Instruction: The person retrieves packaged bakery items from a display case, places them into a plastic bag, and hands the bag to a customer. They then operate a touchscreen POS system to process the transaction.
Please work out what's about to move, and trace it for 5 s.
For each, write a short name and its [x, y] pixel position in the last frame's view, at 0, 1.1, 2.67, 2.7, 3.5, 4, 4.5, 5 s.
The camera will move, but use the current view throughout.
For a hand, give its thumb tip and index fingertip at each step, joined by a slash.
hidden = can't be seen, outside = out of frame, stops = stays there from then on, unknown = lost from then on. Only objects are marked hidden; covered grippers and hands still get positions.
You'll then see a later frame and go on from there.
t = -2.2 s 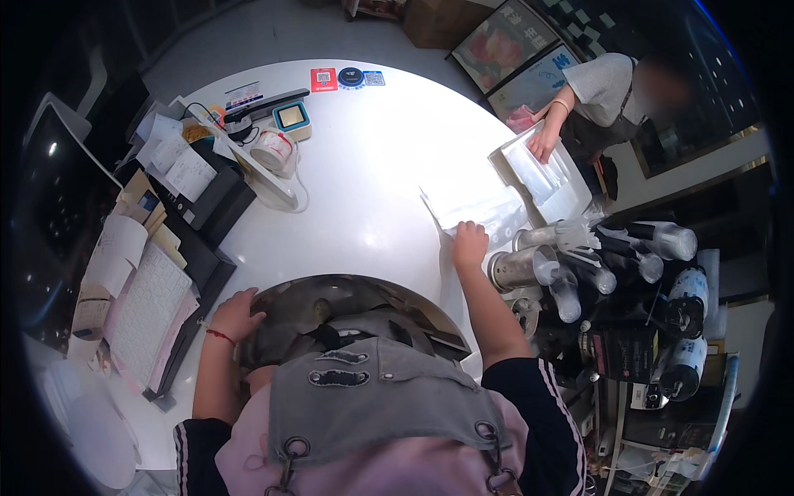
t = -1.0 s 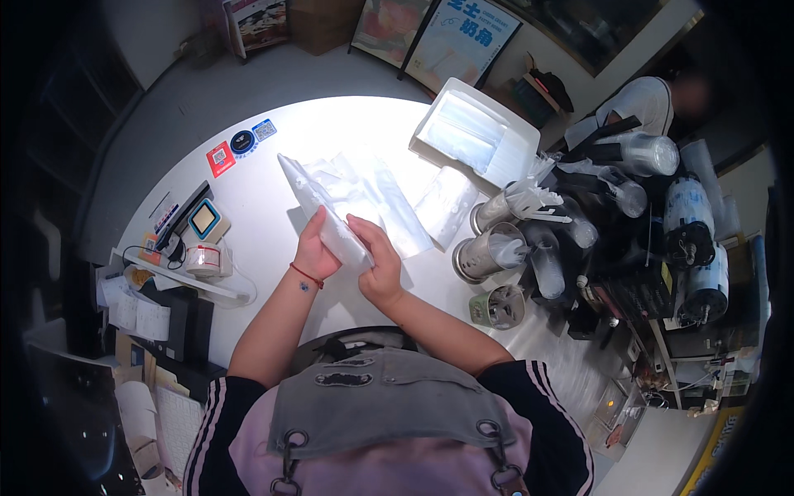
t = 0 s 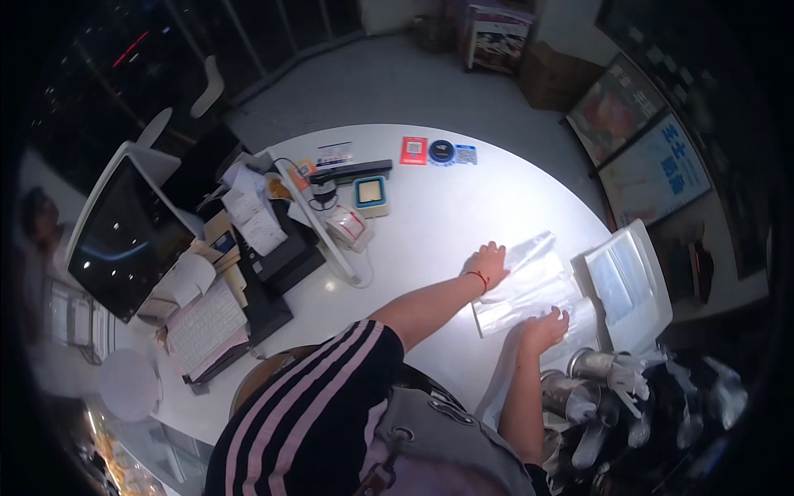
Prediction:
translucent patterned plastic carrier bag: hidden hidden [558, 278] [557, 276] [449, 298] [425, 286] [438, 315] [429, 322]
stack of folded plastic bags: [521, 267] [480, 265] hidden hidden [532, 295] stops
left hand: [504, 272]/[497, 254] [462, 292]/[454, 276] [494, 293]/[503, 290] [493, 292]/[503, 289] [402, 280]/[385, 296] [468, 346]/[454, 348] [391, 315]/[396, 314] [411, 321]/[406, 307]
right hand: [533, 316]/[553, 308] [477, 292]/[486, 284] [592, 298]/[582, 280] [586, 298]/[576, 280] [507, 312]/[515, 314] [422, 320]/[416, 309] [426, 328]/[424, 320] [435, 338]/[431, 322]

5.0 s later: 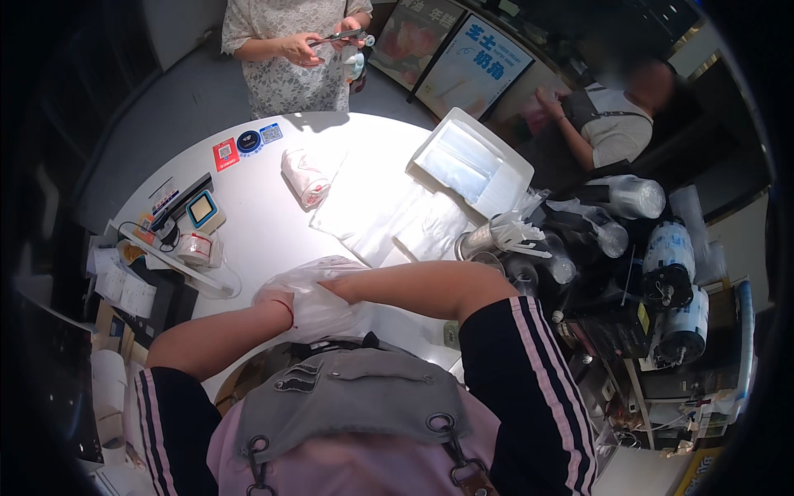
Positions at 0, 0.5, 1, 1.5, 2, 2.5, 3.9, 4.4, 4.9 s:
round golden pastry in clear wrap: hidden [334, 128] [334, 128] [334, 128] [322, 116] [213, 160] [237, 230] [215, 253] [258, 312]
left hand: [292, 301]/[282, 292] [295, 290]/[290, 278] [305, 325]/[313, 300] [276, 300]/[266, 273] [279, 304]/[278, 282] [252, 184]/[263, 174] [236, 231]/[265, 211] [195, 251]/[228, 235] [274, 328]/[275, 303]
right hand: [321, 304]/[311, 293] [335, 298]/[330, 277] [353, 220]/[351, 202] [360, 179]/[360, 136] [347, 130]/[343, 122] [273, 125]/[272, 133] [266, 235]/[266, 206] [286, 180]/[304, 161] [297, 162]/[297, 168]

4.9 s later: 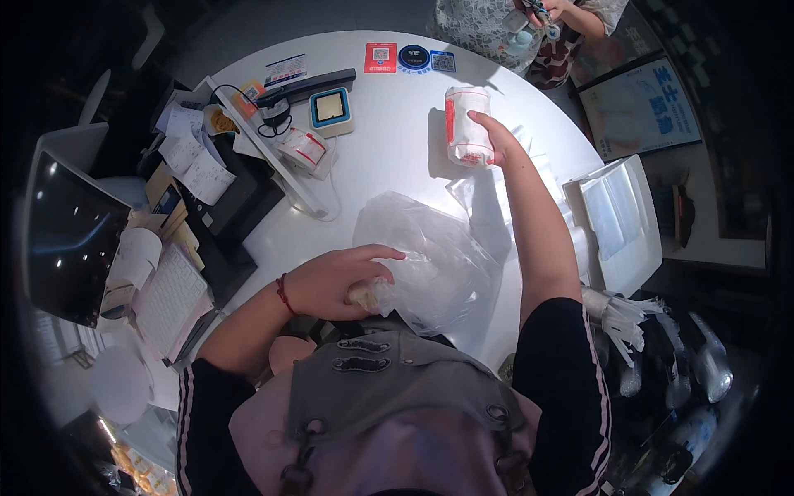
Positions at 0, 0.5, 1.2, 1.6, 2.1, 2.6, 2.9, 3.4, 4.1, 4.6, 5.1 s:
translucent patterned plastic carrier bag: [424, 260] [410, 270] [396, 240] [401, 241] [385, 226] [399, 222] [398, 223] [410, 226] [414, 242] [407, 243] [400, 245]
white and red wrapped bakery package: [469, 125] [412, 251] [397, 243] [401, 245] [383, 220] [393, 219] [391, 229] [392, 238] [399, 240] [414, 233] [407, 246]
round golden pastry in clear wrap: [370, 295] [348, 293] [325, 289] [324, 290] [314, 292] [309, 284] [311, 287] [311, 302] [286, 337] [272, 334] [268, 329]
left hand: [372, 305]/[386, 278] [347, 260]/[360, 252] [312, 270]/[327, 262] [311, 269]/[329, 260] [310, 274]/[339, 267] [315, 265]/[339, 255] [320, 264]/[344, 254] [327, 275]/[351, 265] [311, 295]/[337, 285] [304, 290]/[325, 279] [289, 287]/[308, 274]
right hand: [470, 113]/[462, 117] [414, 278]/[423, 208] [406, 271]/[413, 236] [416, 275]/[418, 244] [405, 241]/[397, 218] [389, 250]/[396, 212] [389, 245]/[394, 219] [389, 255]/[391, 225] [395, 245]/[393, 230] [401, 241]/[401, 221] [392, 253]/[398, 230]

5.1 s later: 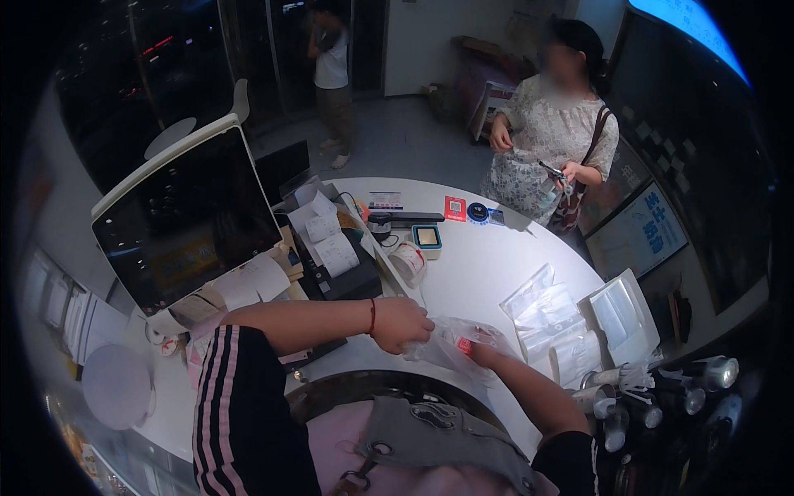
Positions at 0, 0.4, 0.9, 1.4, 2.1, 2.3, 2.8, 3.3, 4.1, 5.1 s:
translucent patterned plastic carrier bag: [462, 345] [475, 349] [463, 345] [444, 346] [450, 350] [467, 343] [499, 270] [494, 254] [450, 249] [450, 249]
white and red wrapped bakery package: [465, 347] [467, 349] [472, 344] [457, 343] [463, 352] [475, 350] [491, 293] [496, 260] [480, 261] [480, 261]
round golden pastry in clear wrap: [413, 350] [419, 353] [471, 349] [464, 343] [453, 335] [449, 332] hidden hidden hidden hidden
left hand: [399, 346]/[417, 338] [411, 368]/[427, 352] [470, 360]/[459, 348] [433, 323]/[422, 324] [424, 347]/[431, 341] [410, 350]/[416, 332] [439, 245]/[442, 248] [454, 226]/[467, 214] [170, 292]/[143, 275] [221, 266]/[206, 243]
right hand: [456, 349]/[459, 336] [462, 383]/[472, 344] [479, 351]/[484, 334] [476, 358]/[476, 355] [484, 373]/[488, 366] [510, 380]/[516, 372] [555, 284]/[557, 284] [547, 259]/[544, 253] [481, 343]/[484, 338] [489, 347]/[491, 342]

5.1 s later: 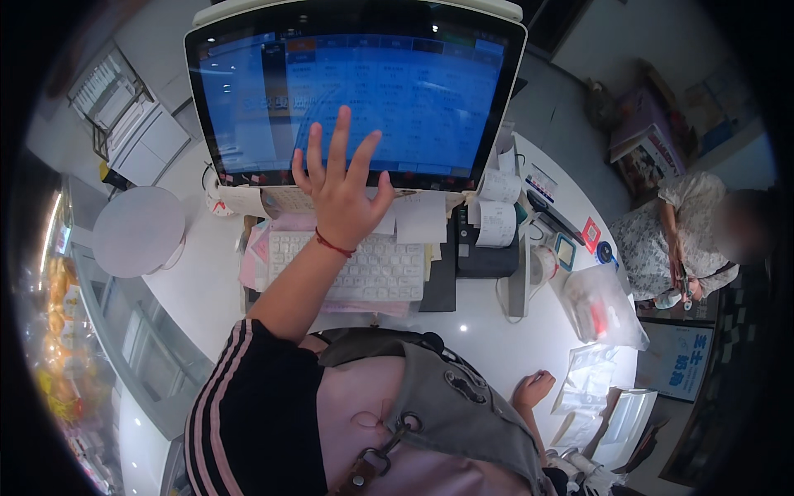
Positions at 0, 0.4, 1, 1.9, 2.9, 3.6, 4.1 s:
left hand: [378, 172]/[378, 135] [374, 171]/[374, 129] [379, 170]/[384, 128] [380, 170]/[370, 141] [383, 157]/[371, 115] [338, 111]/[312, 67] [420, 212]/[427, 180]
right hand: [536, 378]/[541, 375] [535, 377]/[540, 374] [536, 314]/[544, 307] [576, 256]/[592, 241] [566, 267]/[582, 252] [572, 244]/[585, 227] [566, 248]/[579, 230]

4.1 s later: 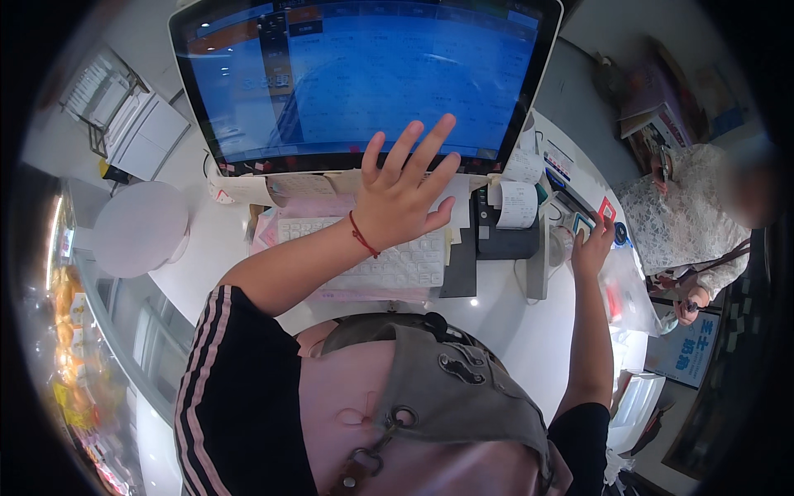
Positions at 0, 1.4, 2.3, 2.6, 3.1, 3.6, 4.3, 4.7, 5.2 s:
left hand: [442, 196]/[452, 163] [351, 121]/[318, 79] [394, 139]/[406, 102] [321, 106]/[291, 71] [340, 126]/[345, 90] [380, 149]/[383, 111] [193, 82]/[172, 69] [190, 67]/[205, 46] [213, 142]/[211, 112]
right hand: [583, 231]/[597, 213] [585, 239]/[600, 222] [582, 243]/[595, 226] [581, 245]/[595, 228] [578, 245]/[592, 228] [581, 248]/[593, 232] [559, 312]/[567, 302] [564, 319]/[571, 309] [550, 324]/[556, 315]

